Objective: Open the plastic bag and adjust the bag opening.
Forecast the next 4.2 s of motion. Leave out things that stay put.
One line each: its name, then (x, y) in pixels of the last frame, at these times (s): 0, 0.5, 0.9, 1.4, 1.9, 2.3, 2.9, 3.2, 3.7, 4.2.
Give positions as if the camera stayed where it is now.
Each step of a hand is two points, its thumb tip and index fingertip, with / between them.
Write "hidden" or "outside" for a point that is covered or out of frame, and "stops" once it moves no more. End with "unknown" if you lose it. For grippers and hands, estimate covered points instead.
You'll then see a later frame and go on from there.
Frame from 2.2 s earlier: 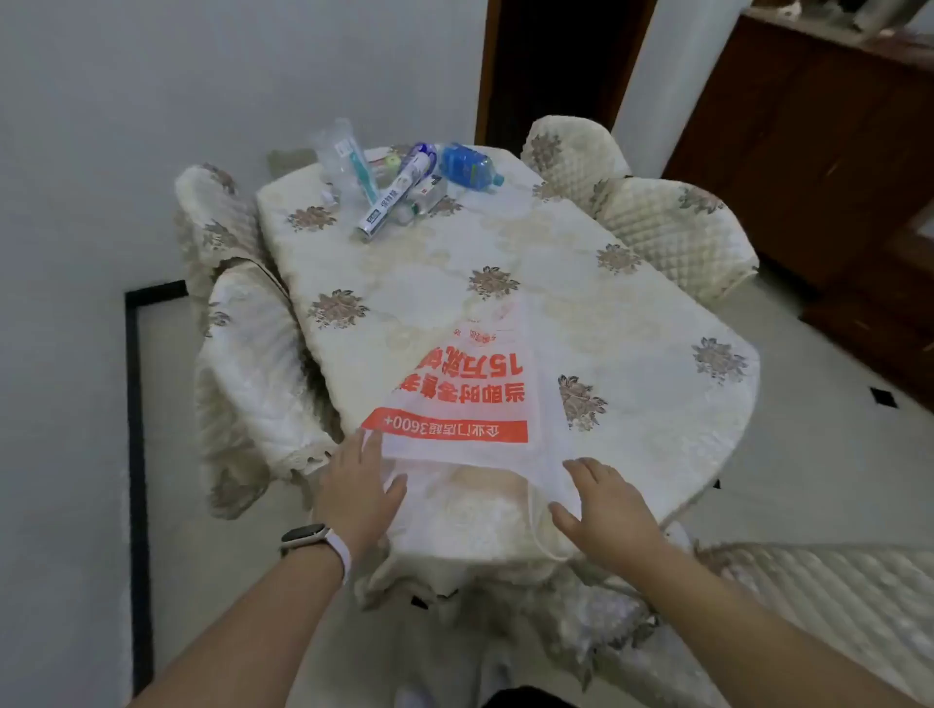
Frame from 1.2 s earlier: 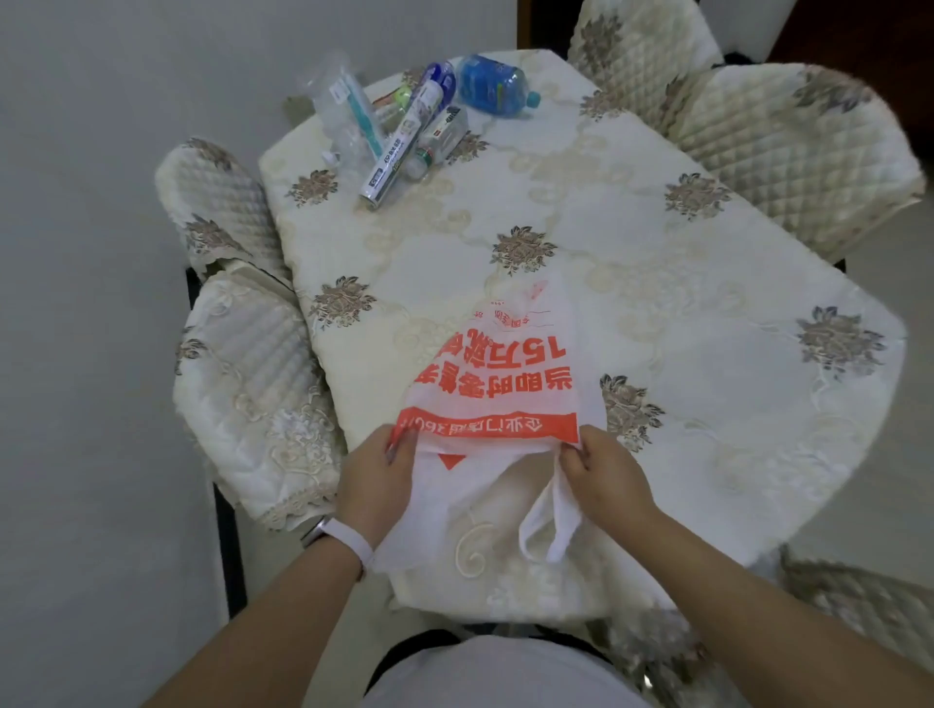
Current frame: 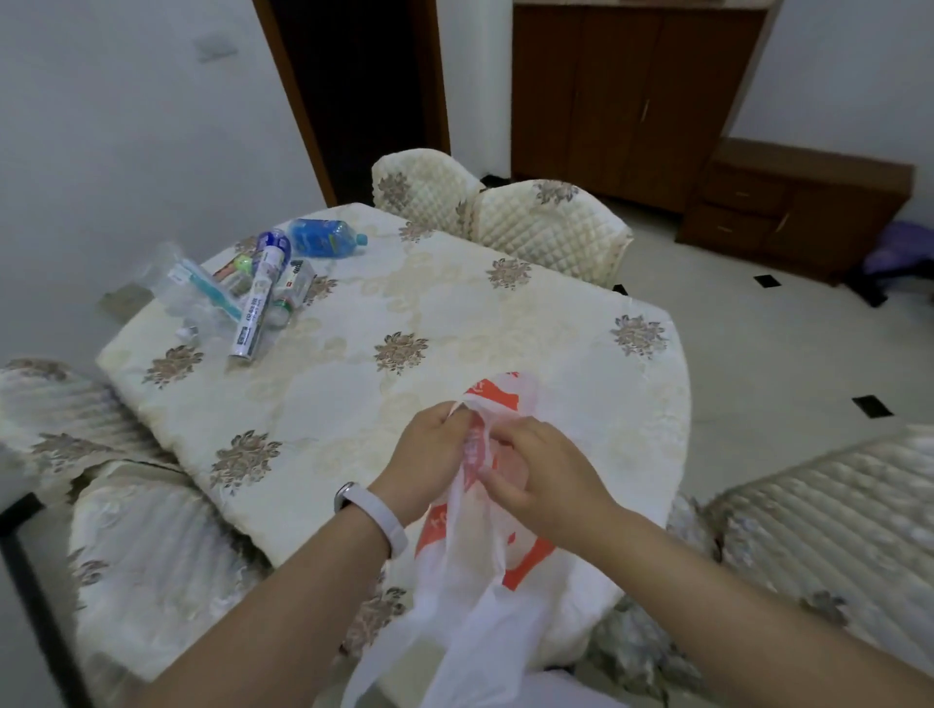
white plastic bag with red print: (479, 526) (457, 515) (433, 531) (435, 473) (469, 451) (483, 464) (472, 473) (466, 475) (477, 453) (480, 466)
left hand: (469, 407)/(473, 439) (411, 435)/(418, 444) (444, 450)/(440, 443) (370, 392)/(356, 428) (358, 444)/(335, 413) (513, 410)/(505, 344) (463, 469)/(478, 410) (452, 404)/(428, 420) (408, 354)/(400, 374) (350, 396)/(349, 401)
right hand: (477, 470)/(485, 441) (470, 465)/(487, 482) (439, 462)/(453, 474) (523, 420)/(536, 436) (634, 437)/(644, 451) (618, 427)/(619, 437) (583, 428)/(580, 429) (606, 413)/(602, 412) (514, 560)/(491, 485) (609, 491)/(619, 478)

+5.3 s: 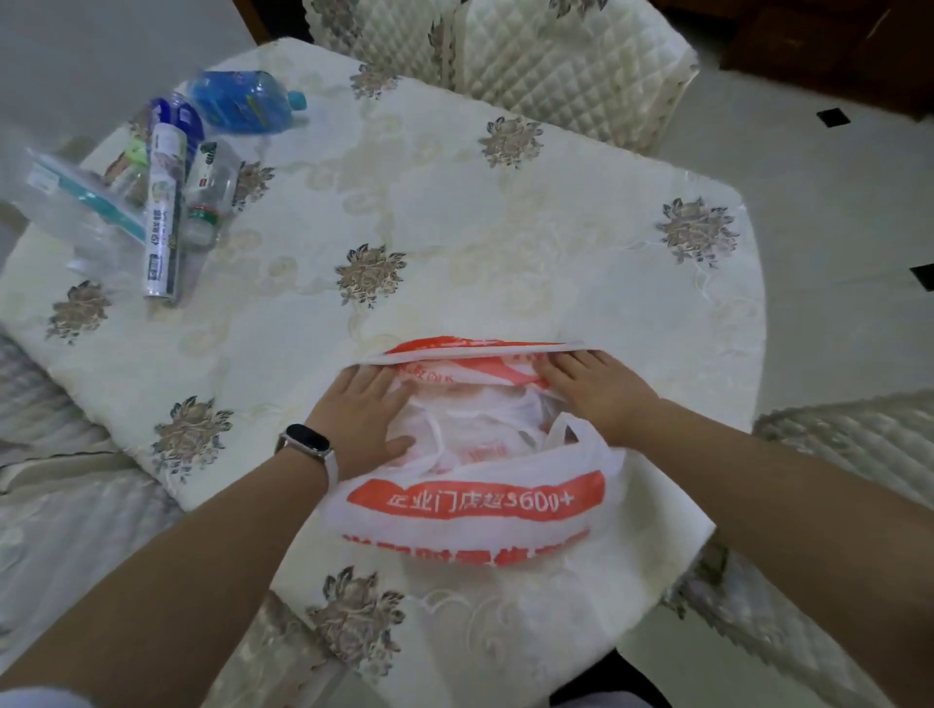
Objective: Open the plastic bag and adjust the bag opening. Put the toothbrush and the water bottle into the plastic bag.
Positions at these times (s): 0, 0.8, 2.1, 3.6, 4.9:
white plastic bag with red print: (474, 445) (468, 455) (462, 488) (402, 450) (402, 450)
left hand: (413, 436)/(405, 382) (446, 596)/(443, 509) (385, 663)/(374, 594) outside outside
right hand: (557, 425)/(545, 361) (537, 583)/(528, 510) (539, 627)/(540, 564) outside outside

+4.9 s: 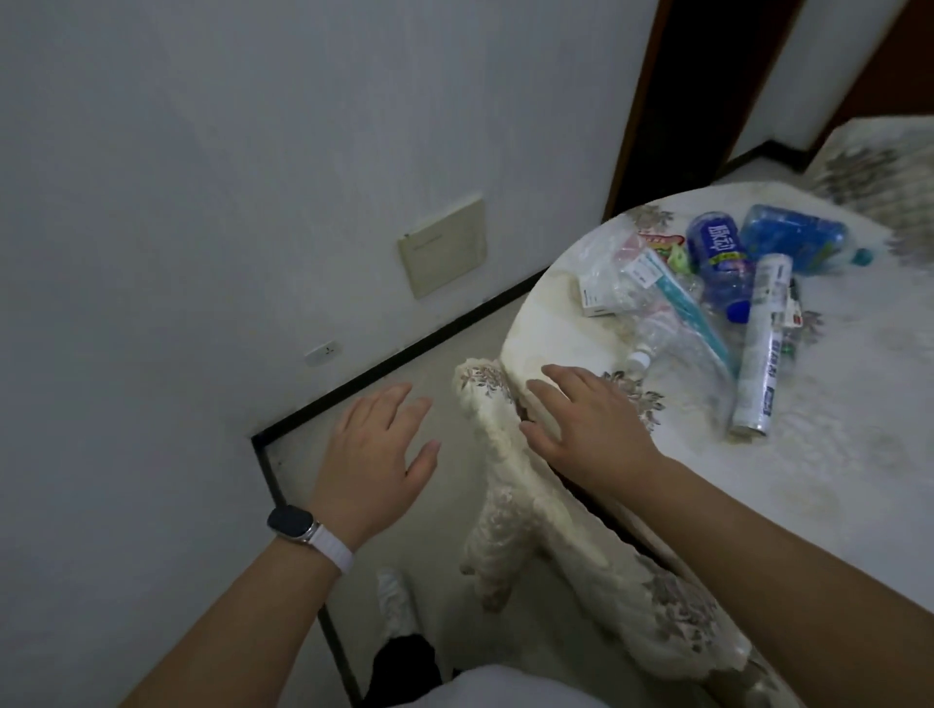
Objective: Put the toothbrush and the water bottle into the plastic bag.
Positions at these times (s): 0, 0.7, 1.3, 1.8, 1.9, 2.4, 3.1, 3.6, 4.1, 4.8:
teal toothbrush in clear packaging: (686, 309) (686, 309) (686, 309) (686, 309) (686, 309) (701, 315) (682, 239) (711, 266) (702, 314) (560, 657)
clear water bottle with white cap and red label: (657, 333) (657, 333) (657, 333) (657, 333) (657, 333) (657, 333) (669, 311) (642, 339) (586, 394) outside
left hand: (431, 443)/(420, 406) (370, 262)/(379, 244) (514, 205)/(529, 191) (640, 248)/(668, 243) (656, 255)/(685, 251) (669, 288)/(677, 289) (650, 231)/(654, 220) (663, 252)/(661, 244) (629, 294)/(635, 289) (499, 571)/(505, 563)
right hand: (530, 426)/(539, 392) (448, 277)/(476, 267) (567, 252)/(593, 250) (615, 298)/(644, 316) (617, 303)/(639, 323) (624, 315)/(638, 343) (650, 299)/(650, 316) (617, 315)/(624, 335) (564, 344)/(566, 392) (289, 654)/(260, 691)

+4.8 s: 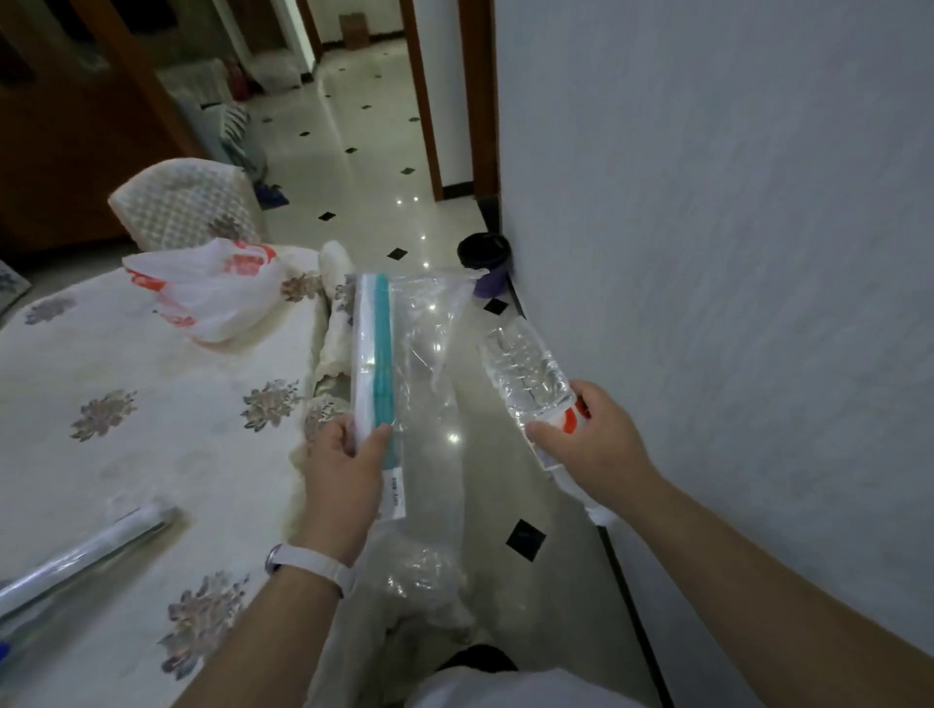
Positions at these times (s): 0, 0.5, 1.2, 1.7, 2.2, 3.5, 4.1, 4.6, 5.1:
white plastic bag with red print: (207, 288) (207, 288) (207, 288) (207, 288) (207, 288) (207, 288) (207, 288) (230, 275) (232, 274)
teal toothbrush in clear packaging: (379, 372) (368, 266) (330, 200) (292, 141) (255, 147) (162, 222) (197, 270) (226, 267) (226, 267)
clear water bottle with white cap and red label: (540, 394) (486, 286) (420, 217) (405, 162) (360, 161) (211, 186) (176, 223) (180, 247) (185, 269)
left hand: (385, 422)/(379, 427) (372, 290)/(369, 294) (337, 217)/(335, 217) (308, 154)/(302, 155) (273, 158)/(269, 156) (197, 225)/(190, 224) (212, 269)/(208, 275) (210, 269)/(190, 279) (208, 278)/(211, 281)
right hand: (527, 424)/(543, 409) (468, 294)/(479, 278) (409, 214)/(418, 208) (406, 156)/(407, 148) (361, 153)/(360, 146) (222, 170)/(211, 170) (190, 205)/(182, 206) (191, 224)/(181, 226) (176, 245)/(165, 254)

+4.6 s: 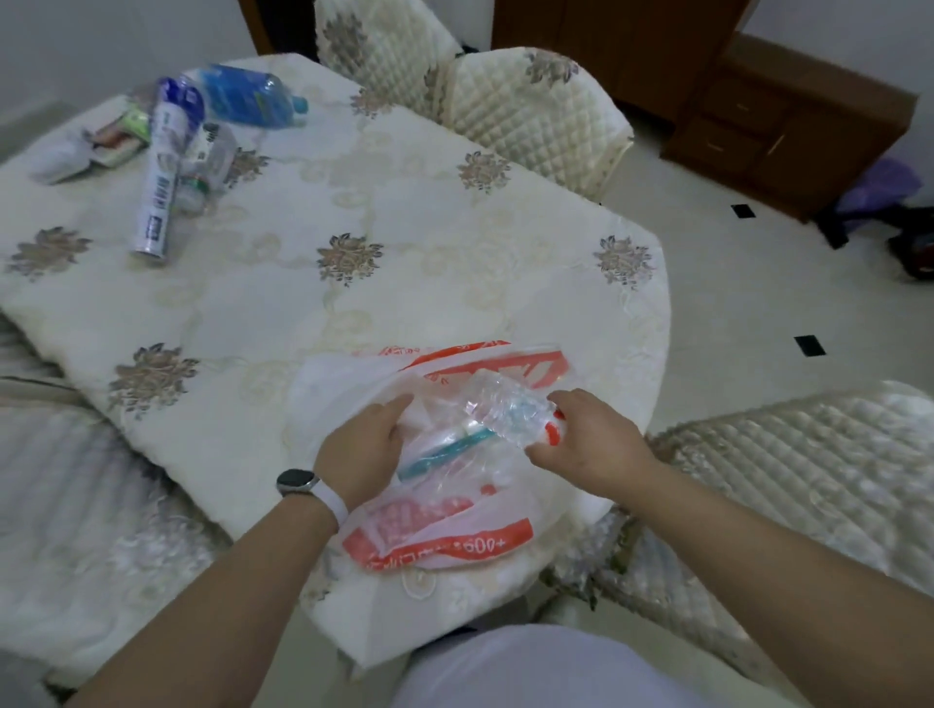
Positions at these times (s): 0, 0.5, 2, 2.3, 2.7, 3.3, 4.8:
white plastic bag with red print: (438, 460) (435, 463) (438, 478) (435, 466) (428, 473) (370, 459) (366, 412)
teal toothbrush in clear packaging: (445, 451) (445, 451) (445, 451) (445, 451) (445, 451) (445, 451) (411, 417)
clear water bottle with white cap and red label: (522, 412) (458, 395) (394, 412) (406, 372) (414, 366) (414, 365) (288, 319)
left hand: (398, 421)/(409, 387) (351, 402)/(358, 407) (338, 412)/(318, 401) (328, 410)/(315, 414) (301, 439)/(294, 428) (176, 432)/(198, 436) (241, 482)/(236, 503)
right hand: (531, 446)/(551, 429) (491, 397)/(485, 375) (401, 381)/(377, 356) (396, 375)/(403, 302) (391, 396)/(415, 343) (398, 393)/(415, 346) (341, 462)/(322, 445)

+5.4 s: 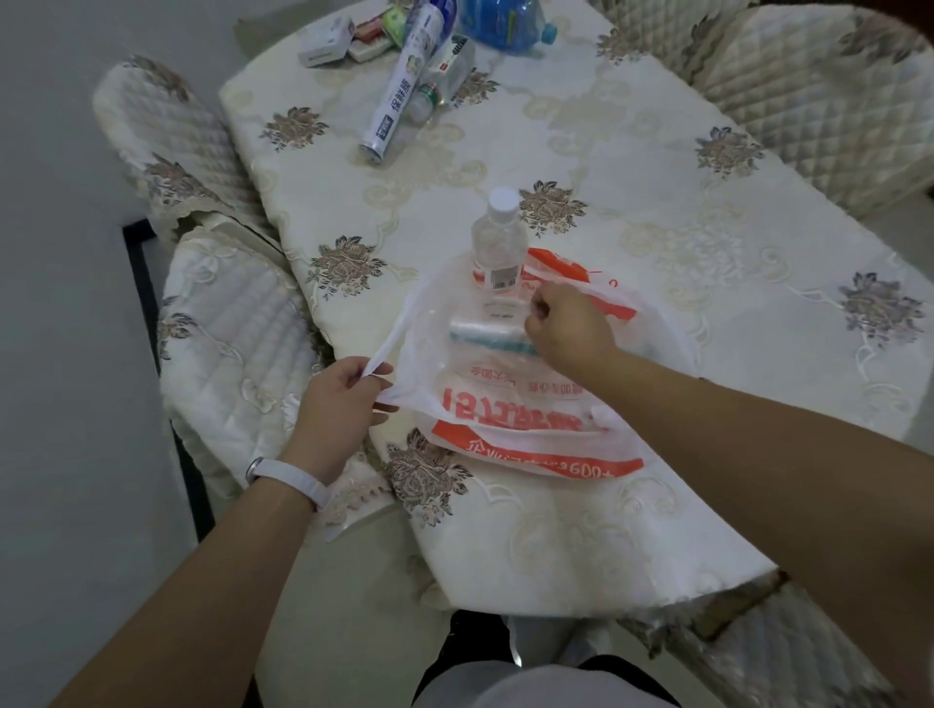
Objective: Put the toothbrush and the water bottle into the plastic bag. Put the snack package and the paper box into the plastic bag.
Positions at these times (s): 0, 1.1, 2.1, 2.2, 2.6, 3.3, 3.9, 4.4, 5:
white plastic bag with red print: (518, 372) (542, 368) (539, 363) (545, 363) (544, 375) (580, 376) (554, 387) stops
teal toothbrush in clear packaging: (504, 339) (593, 357) (548, 362) stops
left hand: (375, 379)/(389, 374) (567, 370)/(572, 348) (552, 458)/(534, 459) (558, 468)/(542, 471) (549, 506)/(535, 506) (447, 361)/(431, 392) (398, 407)/(388, 393) (406, 549)/(390, 483) outside
right hand: (537, 313)/(536, 319) (606, 414)/(633, 405) (682, 447)/(669, 427) (672, 439)/(667, 435) (632, 435)/(629, 424) (803, 445)/(816, 490) (766, 500)/(758, 484) (698, 523)/(690, 483) (108, 555)/(143, 479)

